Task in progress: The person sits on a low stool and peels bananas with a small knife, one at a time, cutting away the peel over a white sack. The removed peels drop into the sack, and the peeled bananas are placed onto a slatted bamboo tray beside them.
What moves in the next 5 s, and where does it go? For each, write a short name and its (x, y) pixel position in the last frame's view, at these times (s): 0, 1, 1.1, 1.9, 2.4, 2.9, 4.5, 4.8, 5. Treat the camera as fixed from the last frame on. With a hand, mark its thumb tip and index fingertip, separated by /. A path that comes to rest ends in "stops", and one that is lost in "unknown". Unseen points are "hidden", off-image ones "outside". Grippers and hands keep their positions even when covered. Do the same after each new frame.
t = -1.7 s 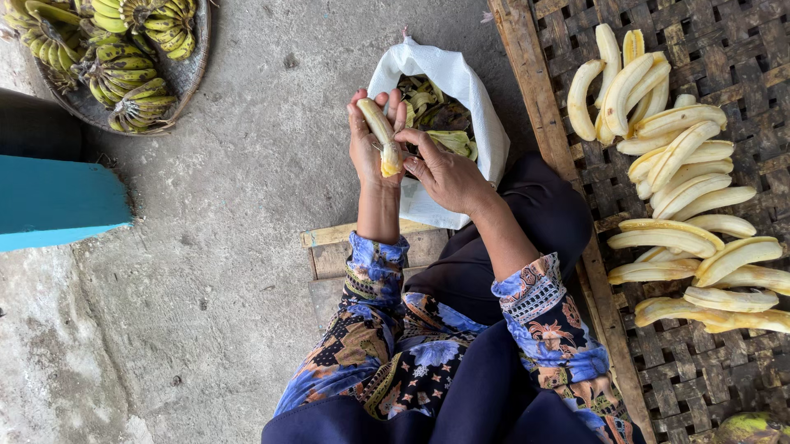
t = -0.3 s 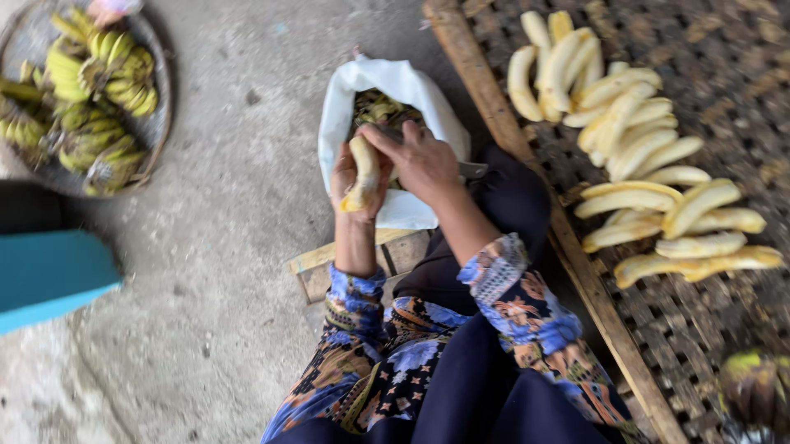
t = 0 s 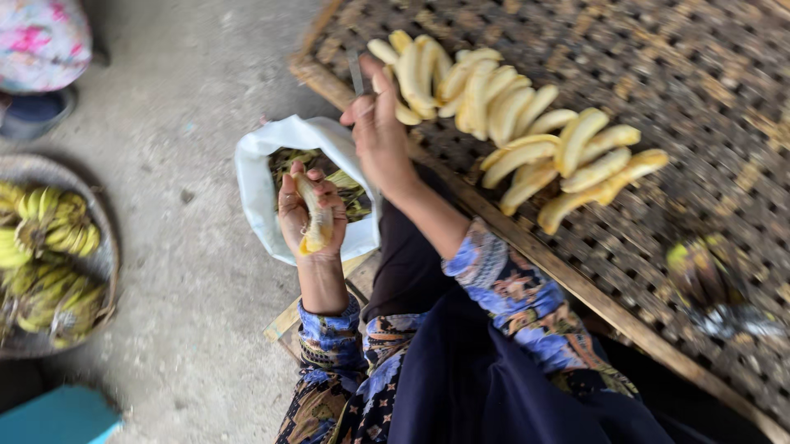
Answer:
small knife: (358, 79) outside outside (747, 302) outside (735, 248) hidden (698, 277) (649, 183)
peeled banana: (316, 212) (632, 204) (614, 213) stops
dark banana bunch stem: (734, 323) (734, 323) (734, 323) (735, 293) outside (745, 213) (280, 160) hidden hidden
banana: hidden (688, 250) (688, 250) (690, 237) (768, 266) (720, 257) (708, 263) (686, 220) (582, 154)
banana: hidden (658, 253) (658, 253) (660, 237) (742, 281) (685, 284) hidden hidden hidden
unpeeled blotchy banana: hidden (636, 257) (636, 257) (643, 241) (740, 296) (685, 282) (737, 327) stops
left hand: (287, 178)/(297, 166) (595, 208)/(629, 190) (618, 232)/(642, 209) (674, 313)/(686, 250) (753, 253)/(748, 232) (704, 216)/(702, 183) (290, 149)/(267, 157) (304, 162)/(293, 156) (362, 191)/(386, 185)
right hand: (363, 100)/(370, 62) outside outside (760, 285)/(718, 266) (788, 309)/(768, 261) (689, 259)/(733, 256) unknown

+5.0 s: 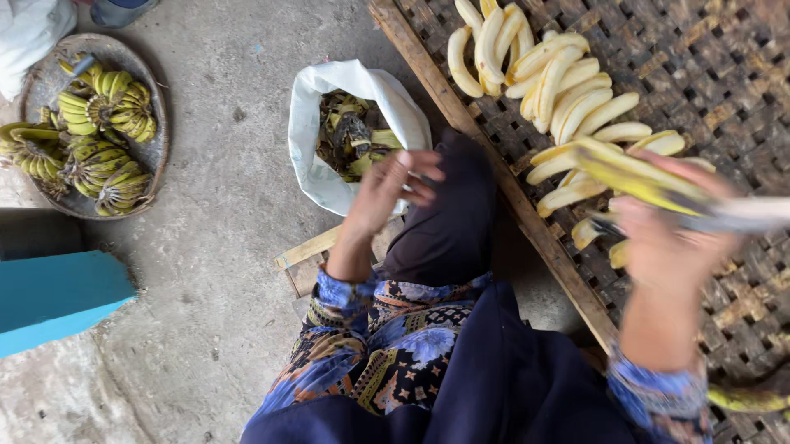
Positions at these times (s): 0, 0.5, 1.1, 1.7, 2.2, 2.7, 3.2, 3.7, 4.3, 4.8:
small knife: (704, 222) (333, 136) (325, 144) (326, 148) (326, 141) (370, 103) (355, 125) (348, 125) (345, 120) (342, 119)
banana: (642, 179) (297, 139) (336, 156) (338, 158) (335, 159) (254, 158) (330, 170) (348, 159) stops
left hand: (401, 150)/(427, 152) (312, 136)/(296, 126) (340, 152)/(319, 132) (347, 152)/(323, 134) (346, 149)/(320, 127) (236, 177)/(213, 166) (290, 166)/(301, 145) (326, 149)/(336, 129) (329, 147)/(334, 129) (335, 151)/(340, 137)
right hand: (619, 202)/(665, 166) (329, 158)/(319, 113) (335, 150)/(322, 128) (334, 151)/(333, 132) (338, 141)/(343, 140) (372, 102)/(374, 115) (347, 131)/(359, 134) (339, 151)/(344, 141) (340, 132)/(351, 134) (337, 135)/(349, 138)

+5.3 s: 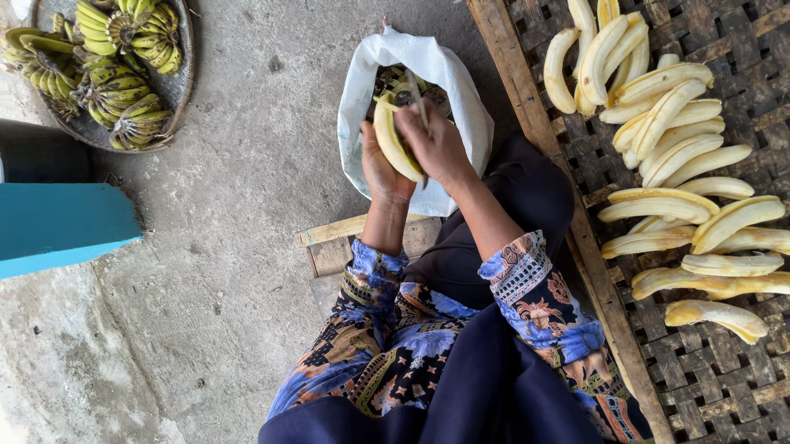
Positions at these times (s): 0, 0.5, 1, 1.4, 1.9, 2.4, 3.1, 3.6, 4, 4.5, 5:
small knife: (420, 104) (404, 103) (427, 86) (401, 115) (392, 146) (385, 152) (396, 150) (404, 138) (440, 141) (454, 140) (598, 19)
banana: (391, 142) (391, 143) (365, 155) (358, 125) (338, 106) (331, 118) (354, 122) (385, 134) (386, 156) (378, 157) (414, 143)
left hand: (365, 123)/(389, 106) (370, 122)/(385, 115) (344, 130)/(364, 121) (326, 103)/(323, 79) (312, 75)/(293, 56) (279, 101)/(281, 86) (304, 103)/(312, 88) (343, 102)/(357, 90) (370, 105)/(384, 102) (365, 111)/(383, 103) (403, 71)/(426, 61)
right hand: (396, 124)/(404, 125) (407, 124)/(416, 124) (425, 103)/(430, 104) (401, 123)/(400, 105) (397, 146)/(381, 121) (392, 156)/(371, 128) (395, 154)/(379, 127) (399, 148)/(391, 121) (406, 139)/(398, 115) (405, 135)/(390, 113) (562, 65)/(607, 15)

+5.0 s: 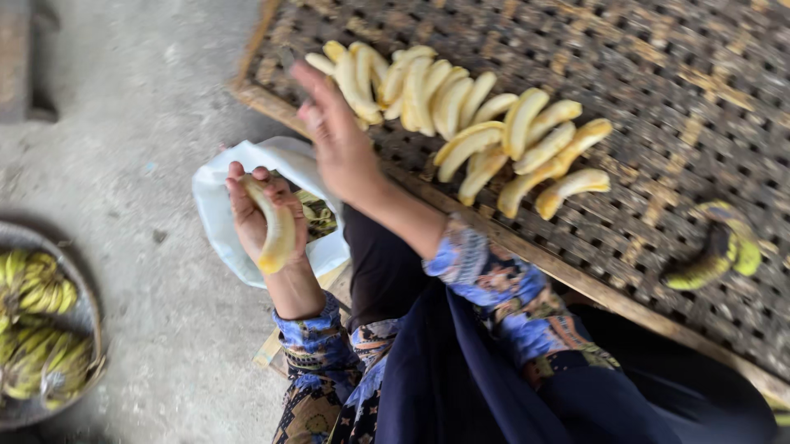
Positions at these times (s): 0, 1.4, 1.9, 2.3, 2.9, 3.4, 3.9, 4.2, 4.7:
small knife: (302, 74) outside (357, 185) (250, 202) (280, 213) (257, 198) (287, 191) (261, 215) (267, 212)
banana: (276, 224) (515, 168) stops
banana: (736, 232) (736, 154) (282, 147) (234, 214) (246, 223) (258, 226) (155, 312) (245, 258) (248, 241)
left hand: (229, 182)/(241, 165) (562, 194)/(563, 185) (295, 139)/(276, 125) (257, 209)/(219, 203) (273, 222)/(245, 209) (275, 229)/(251, 216) (123, 353)/(101, 323) (203, 271)/(207, 242) (229, 251)/(223, 223)
right hand: (308, 113)/(306, 68) (730, 175)/(778, 180) (337, 209)/(343, 165) (253, 209)/(230, 181) (267, 223)/(246, 199) (267, 200)/(270, 198) (292, 194)/(303, 193) (265, 233)/(273, 220) (263, 226)/(277, 223)

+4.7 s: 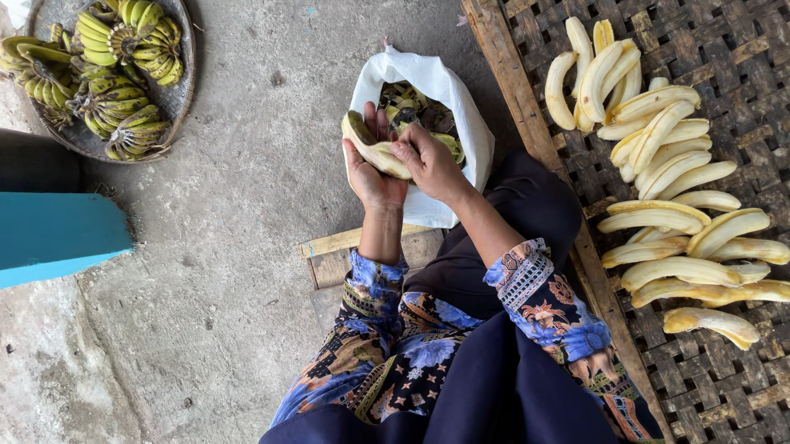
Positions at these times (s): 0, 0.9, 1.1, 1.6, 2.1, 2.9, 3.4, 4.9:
small knife: (407, 133) (464, 120) (425, 123) (453, 123) (431, 131) (389, 170) (394, 168) (454, 156)
banana: (375, 148) (384, 163) (384, 170) (357, 145) (362, 148) (346, 137) (351, 139) (386, 170)
left hand: (344, 141)/(356, 112) (365, 140)/(378, 133) (366, 147)/(380, 137) (333, 140)/(331, 123) (326, 124)/(328, 111) (301, 125)/(304, 110) (306, 125)/(313, 111) (371, 132)/(384, 117)
right hand: (396, 143)/(407, 149) (450, 103)/(446, 112) (408, 122)/(419, 122) (423, 121)/(425, 123) (408, 134)/(418, 109) (395, 172)/(379, 149) (395, 172)/(386, 148) (408, 157)/(404, 131)

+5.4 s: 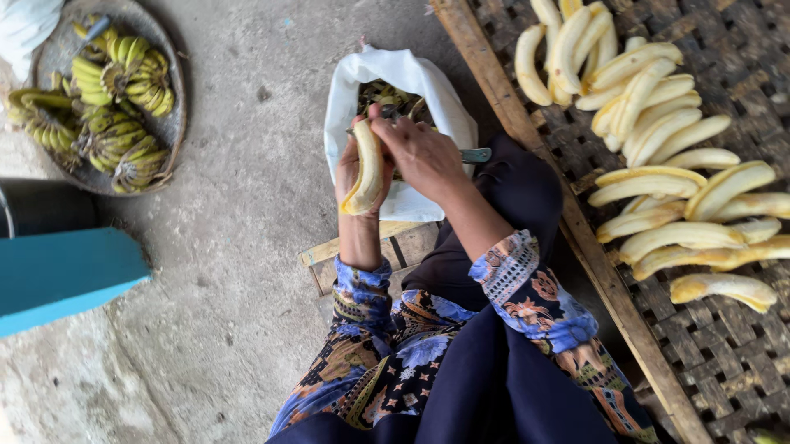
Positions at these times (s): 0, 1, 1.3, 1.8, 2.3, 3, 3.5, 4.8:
small knife: (432, 143) outside outside outside (410, 149) (404, 134) (393, 97) (391, 169)
banana: (367, 169) (704, 197) stops
unpeeled blotchy banana: hidden (738, 425) (737, 414) outside (347, 109) (376, 120) (365, 143) (341, 155)
left hand: (348, 133)/(360, 116) (695, 132)/(712, 105) (704, 150)/(728, 108) (586, 156)/(603, 143) (361, 104)/(341, 80) (384, 136)/(365, 105) (383, 142)/(363, 116) (307, 145)/(327, 143)
right hand: (389, 147)/(376, 121) outside (751, 387)/outside outside (375, 168)/(380, 112) (384, 135)/(381, 96) (400, 105)/(406, 105) (373, 181)/(353, 152)

